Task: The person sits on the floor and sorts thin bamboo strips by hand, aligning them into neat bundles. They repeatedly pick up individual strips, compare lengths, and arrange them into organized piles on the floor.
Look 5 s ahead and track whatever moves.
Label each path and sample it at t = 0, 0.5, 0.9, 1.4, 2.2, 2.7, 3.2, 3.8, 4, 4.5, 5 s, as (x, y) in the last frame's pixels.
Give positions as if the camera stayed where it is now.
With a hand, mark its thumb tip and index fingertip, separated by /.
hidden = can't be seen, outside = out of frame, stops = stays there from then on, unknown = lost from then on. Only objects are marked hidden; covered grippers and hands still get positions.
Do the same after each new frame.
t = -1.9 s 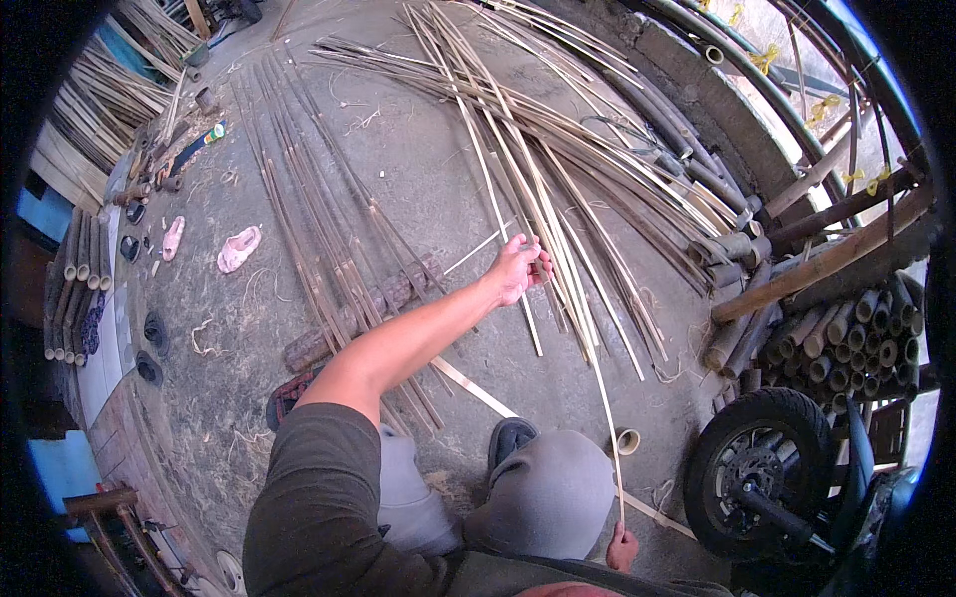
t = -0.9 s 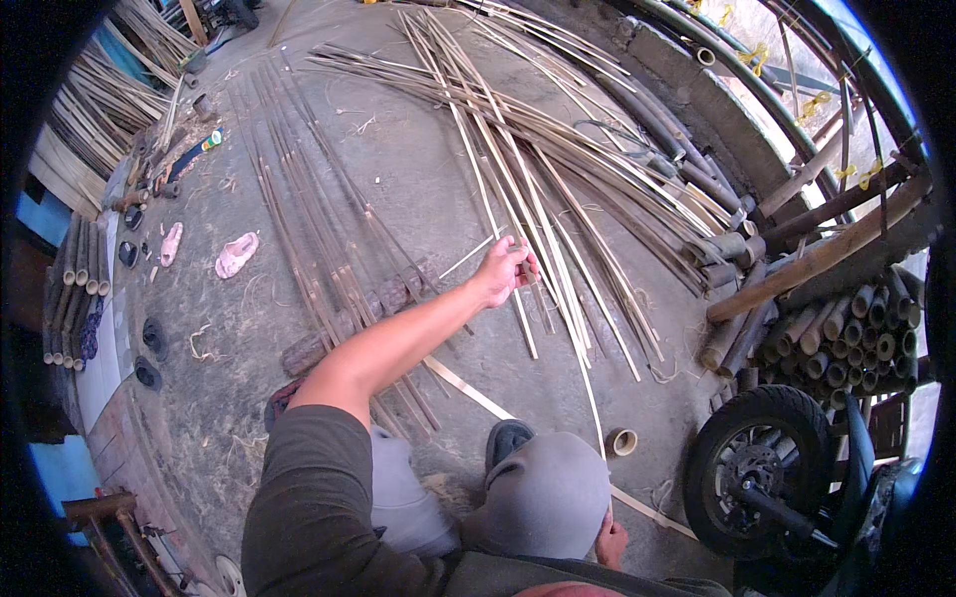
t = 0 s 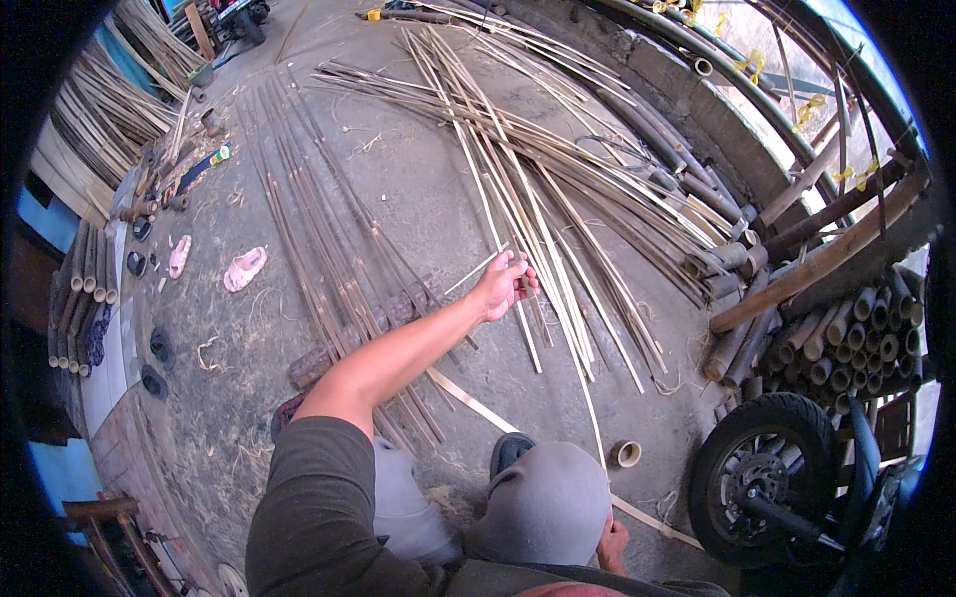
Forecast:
thin brown bamboo strip: (499, 212) (496, 212) (489, 213) (493, 215) (516, 221) (533, 278) (541, 257) (531, 281) (523, 254) (518, 242) (498, 257)
left hand: (525, 262)/(527, 258) (524, 261)/(526, 257) (518, 264)/(519, 260) (518, 279)/(518, 276) (536, 298)/(534, 290) (506, 273)/(507, 270) (503, 255)/(505, 249) (455, 233)/(457, 216) (465, 298)/(469, 281) (343, 296)/(349, 280) (331, 389)/(332, 390)
right hand: (607, 514)/(605, 533) (605, 508)/(602, 526) (598, 495)/(593, 511) (597, 494)/(594, 508) (564, 349)/(574, 332) (592, 460)/(595, 450) (601, 428)/(611, 407) (589, 454)/(586, 446) (569, 403)/(571, 395) (560, 409)/(558, 400) (506, 343)/(513, 331)

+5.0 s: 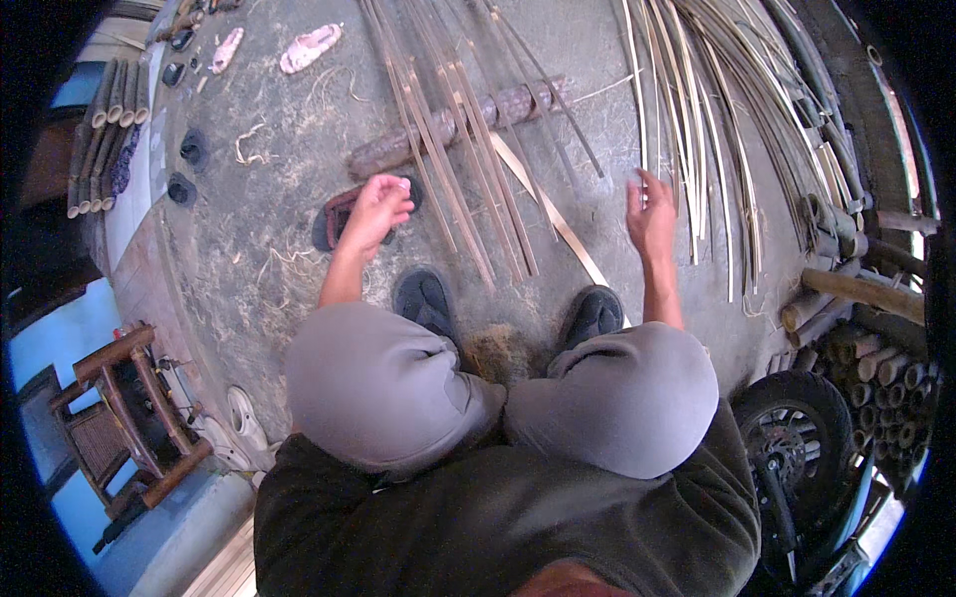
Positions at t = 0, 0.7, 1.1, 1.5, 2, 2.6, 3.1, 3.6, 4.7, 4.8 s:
bundle of brown bamboo strips: (418, 90) (431, 108) (438, 107) (440, 114) (453, 119) (427, 90) (411, 62) (420, 64) (446, 40) (450, 41)
thin brown bamboo strip: (642, 90) (653, 128) (653, 128) (653, 128) (653, 128) (653, 128) (653, 128) hidden hidden hidden
pale bamboo strip: hidden hidden hidden hidden hidden (480, 53) (655, 49) (690, 51) (705, 59) (707, 58)
left hand: (405, 183)/(404, 185) (451, 199)/(453, 202) (453, 190)/(456, 195) (459, 196)/(468, 208) (483, 230)/(484, 250) (484, 234)/(492, 238) (479, 233)/(490, 239) (490, 226)/(499, 233) (543, 211)/(555, 221) (547, 211)/(558, 220)
right hand: (634, 185)/(643, 175) (503, 271)/(503, 279) (504, 276)/(497, 281) (504, 280)/(501, 279) (506, 271)/(498, 269) (526, 208)/(536, 196) (687, 192)/(687, 181) (697, 205)/(697, 200) (721, 216)/(728, 212) (723, 214)/(733, 210)

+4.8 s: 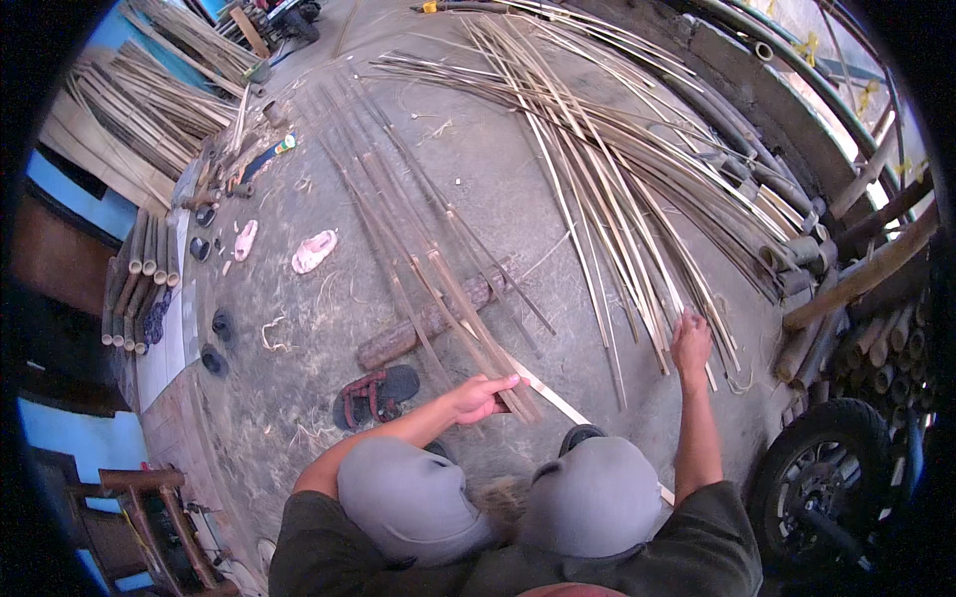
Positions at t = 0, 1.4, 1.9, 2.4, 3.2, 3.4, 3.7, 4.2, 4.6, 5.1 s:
bundle of brown bamboo strips: (414, 251) (419, 249) (423, 247) (427, 250) (398, 255) (396, 255) (398, 254) (390, 266) (396, 264) (406, 254)
tan bamboo strip: hidden (637, 150) (670, 152) hidden hidden hidden hidden hidden hidden hidden
pale bamboo strip: hidden hidden hidden hidden (540, 145) (563, 156) (562, 157) hidden hidden hidden
tan bamboo strip: hidden hidden hidden hidden hidden hidden hidden (488, 176) (617, 144) (681, 124)
left hand: (514, 376)/(527, 380) (520, 380)/(531, 385) (514, 379)/(523, 385) (520, 373)/(532, 377) (506, 386)/(520, 390) (502, 385)/(518, 390) (505, 383)/(522, 388) (497, 369)/(512, 369) (487, 362)/(497, 363) (456, 340)/(459, 345)
right hand: (676, 319)/(685, 310) (738, 248)/(742, 249) (779, 234)/(778, 226) (569, 318)/(572, 298) (602, 309)/(601, 302) (617, 293)/(618, 288) (576, 331)/(581, 312) (579, 312)/(581, 295) (716, 259)/(713, 250) (801, 208)/(800, 193)

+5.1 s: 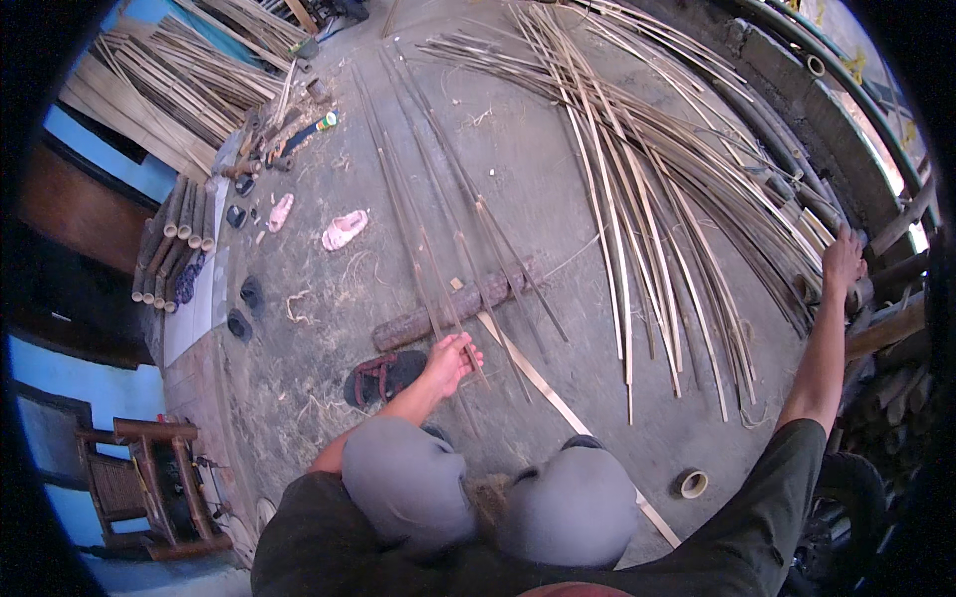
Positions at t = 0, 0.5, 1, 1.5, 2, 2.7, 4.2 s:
bundle of brown bamboo strips: (423, 246) (448, 262) (430, 297) stops
brown bamboo strip: (463, 251) (463, 251) (463, 251) (463, 251) (473, 286) hidden hidden
brown bamboo strip: hidden (472, 257) (472, 257) (472, 257) (472, 257) (472, 257) (441, 291)
left hand: (465, 336)/(467, 342) (493, 365)/(501, 366) (464, 378)/(468, 370) (471, 379)/(479, 372) (471, 377)/(476, 377) stops
right hand: (834, 238)/(834, 222) (520, 390)/(519, 382) (498, 406)/(493, 402) (491, 408)/(486, 407) (522, 386)/(525, 386) (490, 416)/(491, 416) (508, 408)/(512, 413)

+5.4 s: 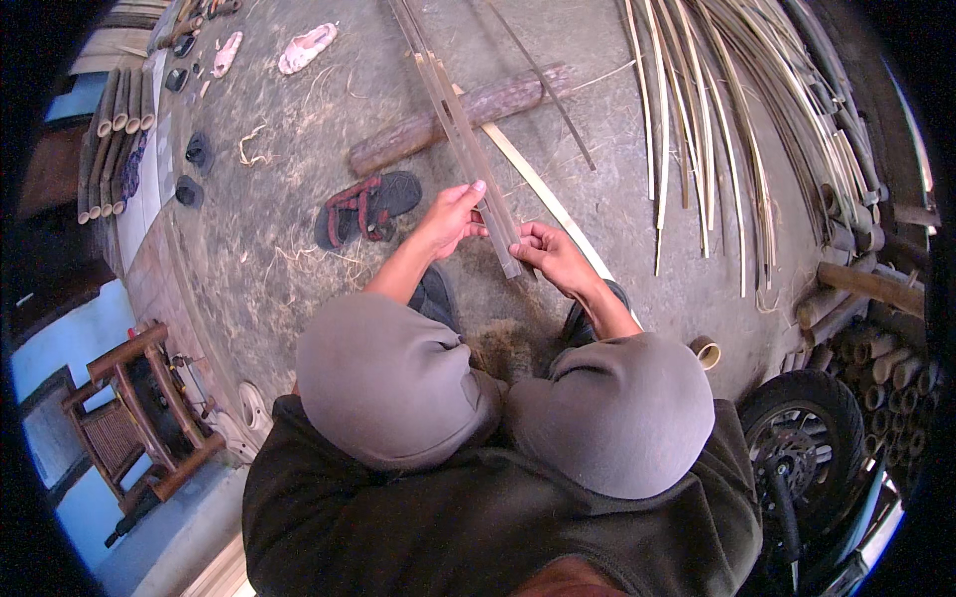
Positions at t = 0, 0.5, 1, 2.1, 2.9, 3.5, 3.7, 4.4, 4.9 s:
bundle of brown bamboo strips: (445, 97) (441, 98) (443, 100) (439, 95) (437, 88) (422, 77) (431, 73) (445, 58) (447, 66)
thin dark bamboo strip: (508, 27) (508, 27) (508, 27) (457, 90) hidden hidden hidden hidden hidden
pale bamboo strip: hidden hidden hidden hidden hidden (464, 10) (460, 46) (669, 2) (666, 10)
left hand: (481, 185)/(493, 196) (482, 188)/(489, 193) (483, 190)/(488, 195) (482, 193)/(487, 196) (478, 183)/(487, 200) (485, 195)/(489, 200) (493, 189)/(499, 192) (509, 182)/(515, 187) (507, 192)/(513, 195)
right hand: (513, 250)/(509, 233) (511, 244)/(514, 246) (510, 228)/(509, 236) (527, 229)/(525, 238) (509, 238)/(511, 211) (544, 194)/(549, 179) (549, 206)/(554, 189) (690, 200)/(692, 194) (644, 185)/(662, 171)

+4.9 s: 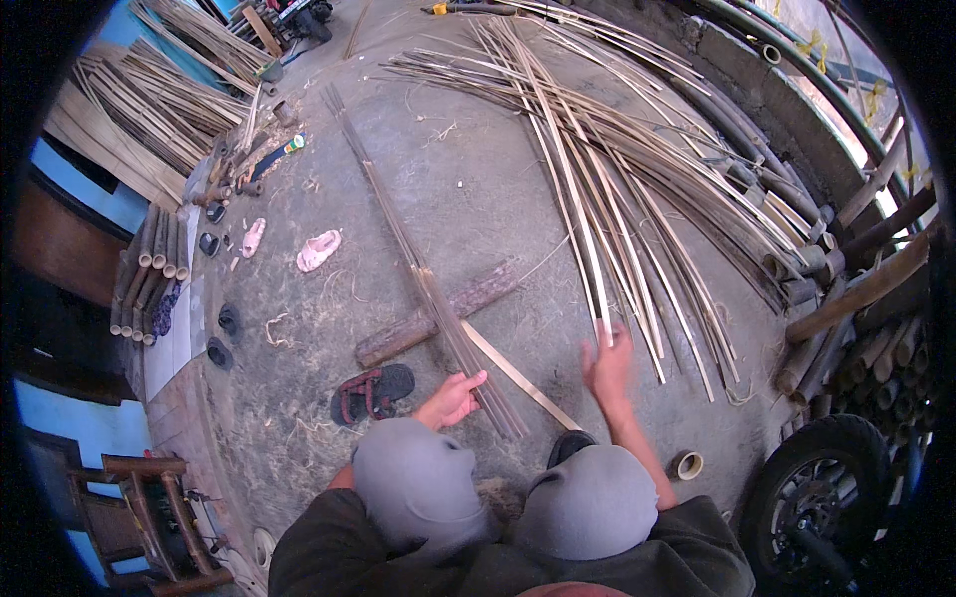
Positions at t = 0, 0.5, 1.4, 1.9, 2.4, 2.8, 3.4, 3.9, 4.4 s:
bundle of brown bamboo strips: (423, 276) (412, 281) (403, 271) (410, 272) (400, 274) (400, 278) (407, 274) (399, 284) (395, 268)
pale bamboo strip: (572, 187) (539, 168) hidden hidden hidden hidden hidden hidden hidden
pale bamboo strip: hidden hidden hidden hidden (496, 191) (510, 164) (564, 163) (555, 174) (555, 174)
pale bamboo strip: hidden hidden hidden hidden hidden hidden hidden (448, 224) (597, 131)
left hand: (479, 373)/(486, 375) (484, 376)/(491, 377) (475, 376)/(484, 379) (478, 371)/(488, 374) (478, 374)/(488, 373) (476, 375)/(487, 375) (481, 381)/(494, 382) (480, 375)/(492, 374) (453, 356)/(458, 361)
right hand: (586, 343)/(598, 326) (549, 348)/(557, 329) (759, 253)/(764, 257) (602, 303)/(609, 279) (560, 345)/(563, 331) (580, 342)/(581, 333) (593, 312)/(599, 301) (521, 361)/(529, 345) (720, 264)/(720, 262)

